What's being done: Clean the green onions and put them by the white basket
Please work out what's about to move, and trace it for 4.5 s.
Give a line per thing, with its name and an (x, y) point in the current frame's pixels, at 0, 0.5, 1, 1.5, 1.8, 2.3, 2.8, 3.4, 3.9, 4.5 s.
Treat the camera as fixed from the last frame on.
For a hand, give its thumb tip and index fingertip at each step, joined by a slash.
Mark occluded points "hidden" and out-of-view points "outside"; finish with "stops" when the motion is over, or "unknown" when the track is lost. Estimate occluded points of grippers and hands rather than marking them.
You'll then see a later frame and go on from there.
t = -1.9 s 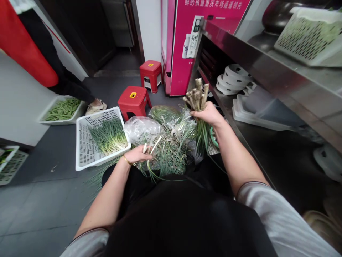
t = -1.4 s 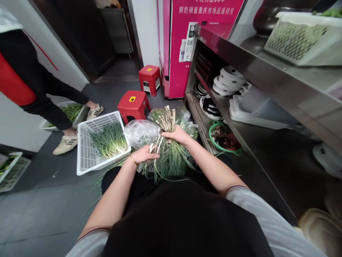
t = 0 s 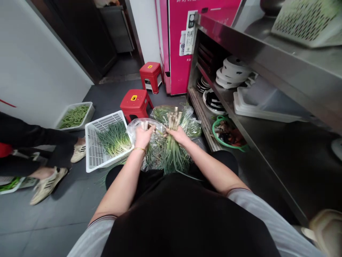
bunch of unpeeled green onions: (173, 138) (186, 133) (186, 128) (150, 171) (169, 141) (175, 134) (167, 140) (186, 148) (193, 147) (178, 155)
bunch of peeled green onions: (146, 138) (155, 128) (143, 132) (78, 146) (117, 142) (152, 143) (143, 142) (143, 145) (150, 139) (145, 139)
left hand: (156, 126)/(154, 128) (166, 119)/(162, 122) (152, 120)/(152, 121) (71, 126)/(84, 129) (122, 131)/(123, 133) (165, 138)/(164, 137) (154, 132)/(154, 134) (154, 141)/(151, 143) (160, 132)/(159, 134) (152, 125)/(154, 129)
right hand: (164, 130)/(165, 129) (175, 126)/(176, 124) (179, 119)/(181, 119) (153, 178)/(154, 176) (161, 139)/(162, 138) (166, 126)/(169, 124) (155, 139)/(157, 136) (178, 152)/(181, 148) (186, 151)/(188, 147) (174, 160)/(179, 161)

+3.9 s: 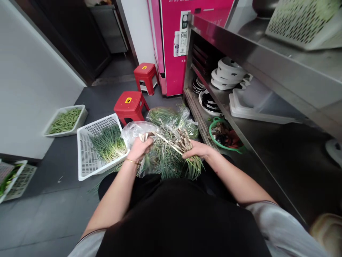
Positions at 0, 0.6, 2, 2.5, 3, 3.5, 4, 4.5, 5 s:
bunch of unpeeled green onions: (190, 153) (174, 162) (173, 147) (167, 154) (166, 153) (184, 153) (186, 151) (172, 146) (168, 147)
bunch of peeled green onions: (144, 146) (139, 146) (135, 152) (141, 150) (148, 155) (129, 152) (139, 152) (140, 152) (156, 154)
left hand: (154, 139)/(153, 140) (146, 132)/(148, 135) (142, 139)/(144, 143) (151, 139)/(150, 139) (161, 149)/(157, 148) (138, 146)/(136, 148) (150, 148)/(150, 145) (149, 141)/(149, 146) (166, 151)/(161, 152)
right hand: (183, 158)/(184, 153) (171, 168)/(175, 168) (164, 145)/(168, 143) (159, 156)/(161, 152) (158, 156)/(162, 151) (176, 157)/(180, 153) (177, 156)/(179, 150) (162, 136)/(166, 138) (159, 138)/(160, 138)

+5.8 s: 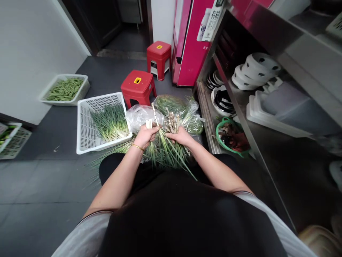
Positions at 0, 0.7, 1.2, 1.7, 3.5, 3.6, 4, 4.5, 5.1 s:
bunch of unpeeled green onions: (174, 137) (179, 140) (196, 139) (212, 123) (148, 150) (158, 144) (175, 141) (204, 143) (190, 135)
bunch of peeled green onions: (150, 137) (157, 141) (155, 145) (152, 145) hidden hidden (151, 136) (154, 144) (147, 147)
left hand: (163, 128)/(159, 128) (169, 141)/(165, 141) (164, 147)/(161, 144) (161, 147)/(158, 144) unknown
right hand: (163, 135)/(166, 135) (172, 142)/(174, 139) (185, 133)/(186, 132) (204, 114)/(206, 114) (151, 154)/(152, 154) (153, 147)/(155, 147) (169, 140)/(169, 138) (201, 144)/(197, 142) (177, 127)/(183, 128)

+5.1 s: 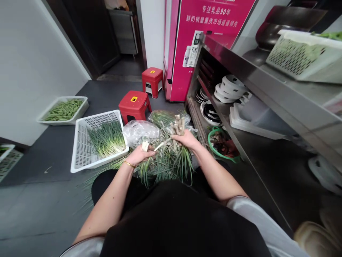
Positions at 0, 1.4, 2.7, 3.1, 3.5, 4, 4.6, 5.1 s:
bunch of unpeeled green onions: (182, 143) (170, 153) (169, 151) (174, 145) (166, 152) (178, 145) (159, 148) (170, 139)
bunch of peeled green onions: (144, 156) (148, 155) hidden (138, 145) (144, 151) (148, 157) stops
right hand: (170, 137)/(175, 137) (160, 155)/(159, 150) (157, 150)/(161, 147) (163, 141)/(169, 143) (157, 152)/(163, 152) (171, 143)/(171, 141) (149, 145)/(152, 144) (159, 125)/(165, 129)

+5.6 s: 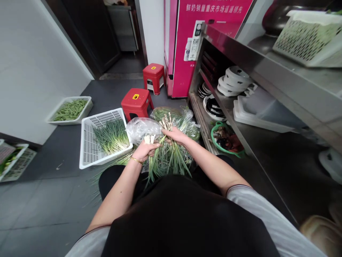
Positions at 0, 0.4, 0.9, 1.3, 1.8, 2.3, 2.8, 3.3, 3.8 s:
bunch of unpeeled green onions: (173, 140) (181, 139) (190, 132) (180, 136) (176, 135) (169, 143) (169, 145) (183, 147) (166, 153)
bunch of peeled green onions: (151, 151) (147, 153) (144, 159) (145, 158) (139, 146) (157, 149) (148, 153) (125, 146) hidden
left hand: (162, 144)/(161, 146) (158, 145)/(156, 146) (152, 155)/(150, 154) (155, 154)/(153, 152) (145, 136)/(142, 144) (168, 146)/(164, 143) (159, 148)/(154, 146) (136, 137)/(131, 136) unknown
right hand: (160, 132)/(165, 136) (168, 132)/(171, 132) (188, 120)/(190, 119) (168, 130)/(174, 129) (161, 125)/(169, 128) (159, 127)/(162, 131) (158, 143)/(163, 145) (173, 150)/(177, 146) (154, 153)/(157, 146)

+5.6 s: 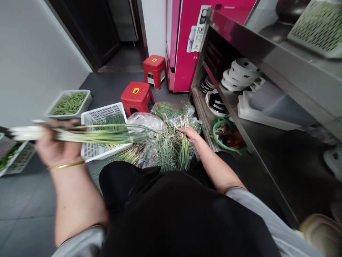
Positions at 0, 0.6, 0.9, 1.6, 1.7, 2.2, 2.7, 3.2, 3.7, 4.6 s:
bunch of unpeeled green onions: (184, 138) (172, 146) (169, 148) (176, 145) (175, 147) (171, 150) (174, 147) (171, 142) (174, 143) (175, 149)
bunch of peeled green onions: hidden (141, 143) (144, 145) (142, 145) (142, 143) (142, 145) (146, 145) (152, 146) stops
right hand: (177, 130)/(179, 131) (159, 142)/(161, 143) (157, 143)/(160, 144) (164, 141)/(165, 142) (162, 145)/(166, 145) (161, 152)/(163, 150) (166, 149)/(168, 147) (168, 130)/(163, 131) (166, 130)/(163, 133) (165, 148)/(168, 150)

